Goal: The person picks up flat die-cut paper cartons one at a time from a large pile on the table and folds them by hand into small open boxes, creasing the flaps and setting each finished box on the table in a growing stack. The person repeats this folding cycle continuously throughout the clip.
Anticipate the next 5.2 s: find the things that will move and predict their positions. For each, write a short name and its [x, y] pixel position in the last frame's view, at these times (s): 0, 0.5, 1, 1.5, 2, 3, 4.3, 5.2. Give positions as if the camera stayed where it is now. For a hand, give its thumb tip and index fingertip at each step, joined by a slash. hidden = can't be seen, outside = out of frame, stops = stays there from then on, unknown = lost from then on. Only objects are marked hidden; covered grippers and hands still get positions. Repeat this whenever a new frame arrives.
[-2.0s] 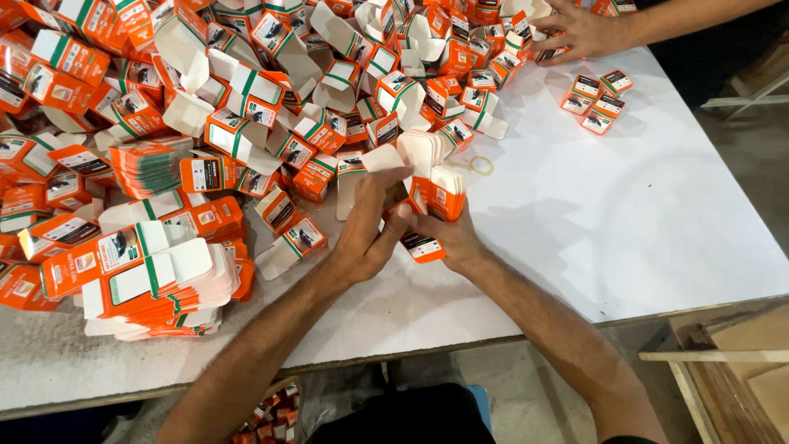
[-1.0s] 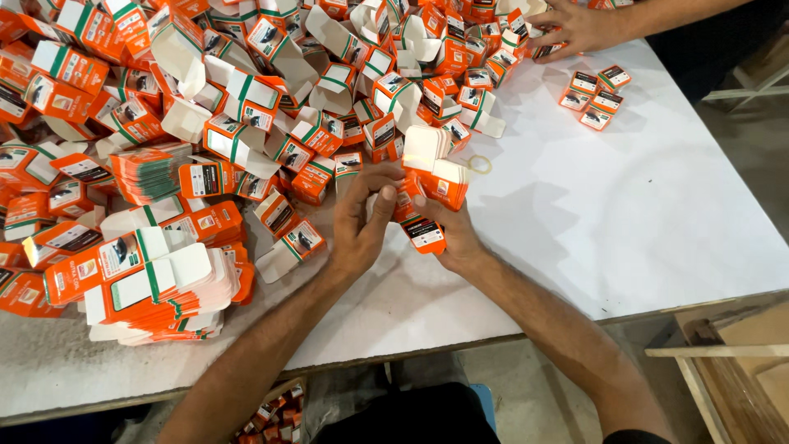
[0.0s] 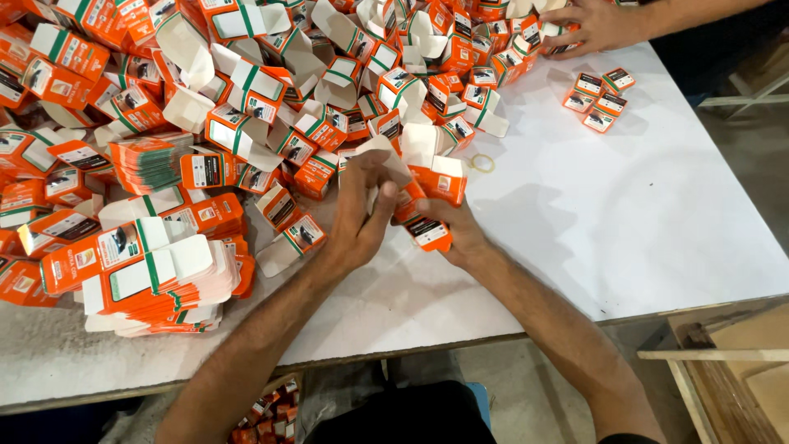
thin bundle of flat orange cartons: [435, 169] [430, 181] [441, 170] [437, 178] [428, 195] [426, 186] [427, 196] [429, 189]
left hand: [389, 186]/[385, 163] [376, 187]/[365, 156] [396, 188]/[395, 178] [404, 193]/[392, 194] [397, 208]/[407, 172] [387, 194]/[374, 159] [401, 198]/[403, 167] [387, 196]/[372, 158]
right hand: [424, 199]/[404, 176] [392, 225]/[407, 174] [416, 202]/[414, 167] [399, 215]/[415, 173] [410, 213]/[393, 187] [391, 227]/[404, 175] [408, 211]/[393, 196] [396, 226]/[409, 179]

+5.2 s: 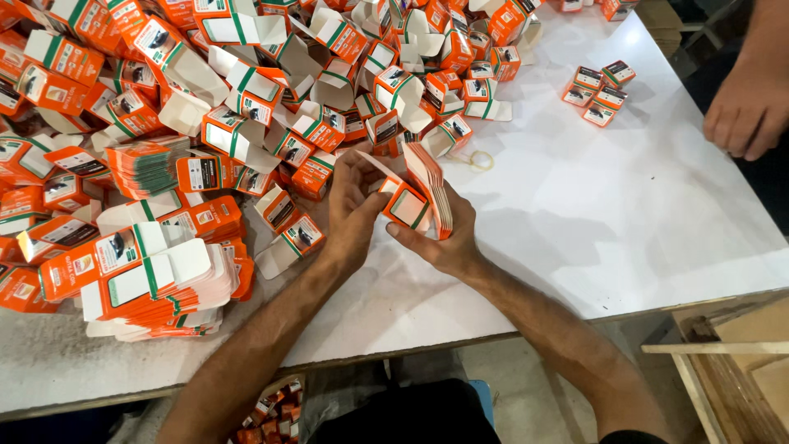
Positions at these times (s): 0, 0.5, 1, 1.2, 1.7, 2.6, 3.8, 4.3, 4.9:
thin bundle of flat orange cartons: [429, 187] [439, 171] [457, 168] [429, 193] [425, 176] [442, 172] [437, 178] [438, 174] [422, 191]
small orange carton: [401, 200] [413, 213] [331, 31] [324, 30] hidden hidden hidden hidden hidden
small orange carton: hidden hidden hidden [409, 185] [397, 204] [403, 206] hidden hidden hidden
left hand: [386, 195]/[371, 156] [384, 185]/[396, 182] [347, 169]/[333, 119] [404, 200]/[398, 153] [393, 195]/[393, 163] [374, 196]/[388, 164] [371, 175]/[348, 121] [386, 191]/[385, 166] [385, 190]/[371, 164]
right hand: [396, 225]/[408, 177] [415, 199]/[410, 171] [416, 198]/[428, 158] [417, 205]/[404, 180] [405, 206]/[399, 172] [417, 212]/[410, 171] [418, 197]/[409, 170] [423, 206]/[400, 186] [388, 227]/[399, 175]

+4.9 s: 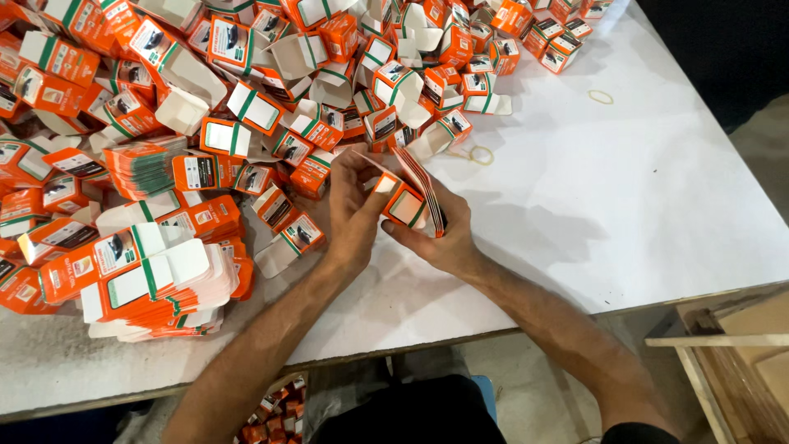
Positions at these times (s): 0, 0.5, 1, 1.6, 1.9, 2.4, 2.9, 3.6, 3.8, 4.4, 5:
thin bundle of flat orange cartons: [422, 187] [432, 171] [439, 172] [424, 202] [431, 172] [418, 183] [431, 170] [430, 173] [423, 200] [438, 172] [436, 167]
small orange carton: [397, 197] [408, 211] [412, 191] hidden hidden hidden hidden hidden hidden hidden hidden
small orange carton: hidden hidden hidden [403, 192] [405, 203] [400, 197] [408, 209] hidden hidden hidden hidden
small orange carton: hidden hidden hidden hidden hidden hidden hidden hidden [401, 190] [403, 181] [411, 207]
left hand: [385, 187]/[370, 161] [385, 185]/[384, 180] [409, 196]/[388, 190] [401, 202]/[400, 179] [394, 191]/[391, 169] [385, 184]/[375, 163] [386, 181]/[390, 176] [375, 168]/[361, 122] [398, 193]/[399, 175] [394, 183]/[398, 200] [387, 181]/[387, 175]
right hand: [389, 224]/[399, 172] [409, 204]/[401, 176] [403, 204]/[410, 176] [409, 209]/[391, 196] [414, 200]/[400, 180] [389, 224]/[403, 164] [410, 199]/[404, 175] [407, 198]/[394, 172] [406, 204]/[390, 195] [402, 208]/[405, 170] [411, 203]/[408, 172]

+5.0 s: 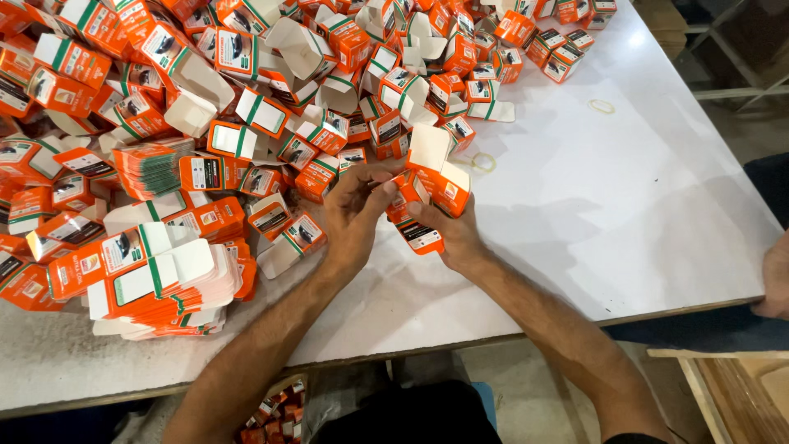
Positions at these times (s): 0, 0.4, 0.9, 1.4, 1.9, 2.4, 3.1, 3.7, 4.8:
thin bundle of flat orange cartons: [439, 173] [435, 189] [425, 204] [448, 172] [432, 183] [436, 174] [427, 198] [434, 176] [434, 180]
small orange carton: hidden hidden [404, 195] [412, 188] [399, 189] [416, 216] hidden hidden hidden
small orange carton: hidden hidden hidden hidden hidden hidden [407, 187] [404, 191] [410, 215]
left hand: [390, 186]/[390, 180] [407, 196]/[395, 198] [403, 202]/[407, 180] [396, 192]/[395, 175] [385, 190]/[363, 151] [388, 188]/[396, 186] [399, 194]/[400, 159] [387, 190]/[385, 176] [394, 199]/[398, 195]
right hand: [413, 208]/[411, 177] [402, 219]/[422, 168] [414, 208]/[397, 194] [413, 206]/[410, 182] [401, 220]/[400, 184] [418, 198]/[408, 180] [410, 205]/[392, 192] [403, 206]/[401, 189] [406, 205]/[403, 187]

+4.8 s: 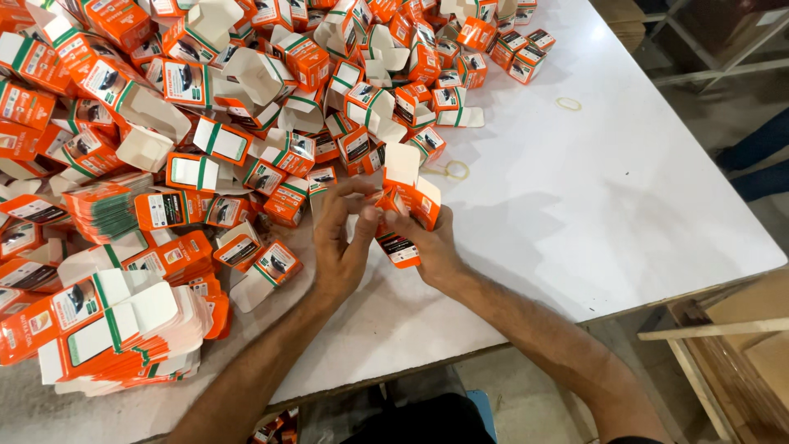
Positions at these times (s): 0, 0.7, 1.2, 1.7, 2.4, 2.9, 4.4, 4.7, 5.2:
small orange carton: hidden [400, 202] [387, 230] [389, 215] [400, 223] hidden hidden hidden hidden
thick bundle of flat orange cartons: hidden hidden hidden hidden hidden hidden [395, 162] [397, 171] [393, 178]
left hand: [374, 212]/[378, 207] [342, 194]/[322, 150] [364, 206]/[362, 177] [360, 197]/[363, 187] [378, 209]/[384, 202] [300, 215]/[264, 153] [418, 193]/[378, 132] [422, 209]/[390, 143] [396, 210]/[389, 157]
right hand: [388, 216]/[383, 198] [391, 218]/[372, 198] [394, 210]/[370, 196] [375, 239]/[390, 187] [397, 209]/[392, 182] [421, 210]/[443, 151] [413, 169]/[421, 135] [417, 167]/[413, 143] [399, 199]/[410, 153]

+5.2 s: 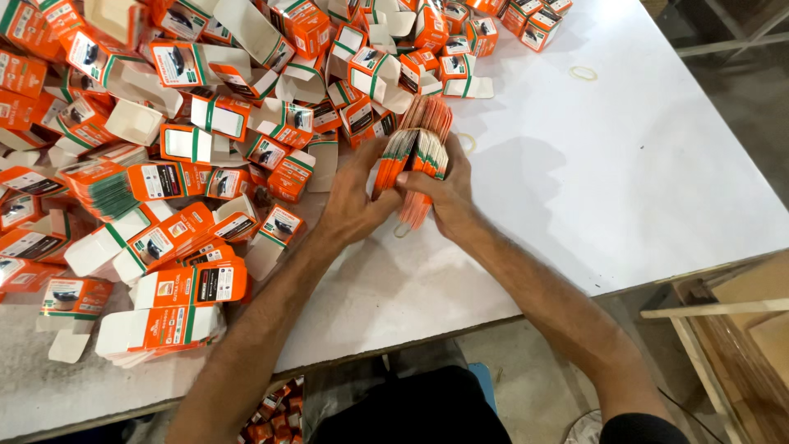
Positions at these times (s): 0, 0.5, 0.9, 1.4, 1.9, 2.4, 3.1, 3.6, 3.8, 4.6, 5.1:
small orange carton: hidden hidden hidden hidden hidden hidden [394, 176] [365, 168] [363, 182] [404, 198] [241, 15]
thick bundle of flat orange cartons: [398, 154] [400, 153] [377, 133] [363, 134] [410, 183] [412, 157] [415, 164] [398, 160] [388, 168] [420, 152] [422, 161]
small stack of flat orange cartons: [428, 154] [459, 129] [466, 136] [537, 137] [553, 144] stops
left hand: [400, 187]/[394, 132] [386, 185]/[392, 158] [382, 167]/[366, 139] [365, 160]/[346, 143] [389, 198]/[394, 177] [404, 225]/[416, 191] [366, 173]/[360, 161] [350, 155]/[360, 177] [352, 168]/[349, 147] [375, 171]/[387, 163] [332, 154]/[289, 111]
right hand: [404, 175]/[415, 127] [431, 152]/[453, 93] [458, 136]/[445, 118] [484, 128]/[548, 91] [426, 156]/[378, 152] [390, 176]/[389, 162] [406, 181]/[380, 168] [371, 210]/[379, 148] [360, 223]/[379, 140] [399, 180]/[393, 154] [408, 174]/[395, 146]

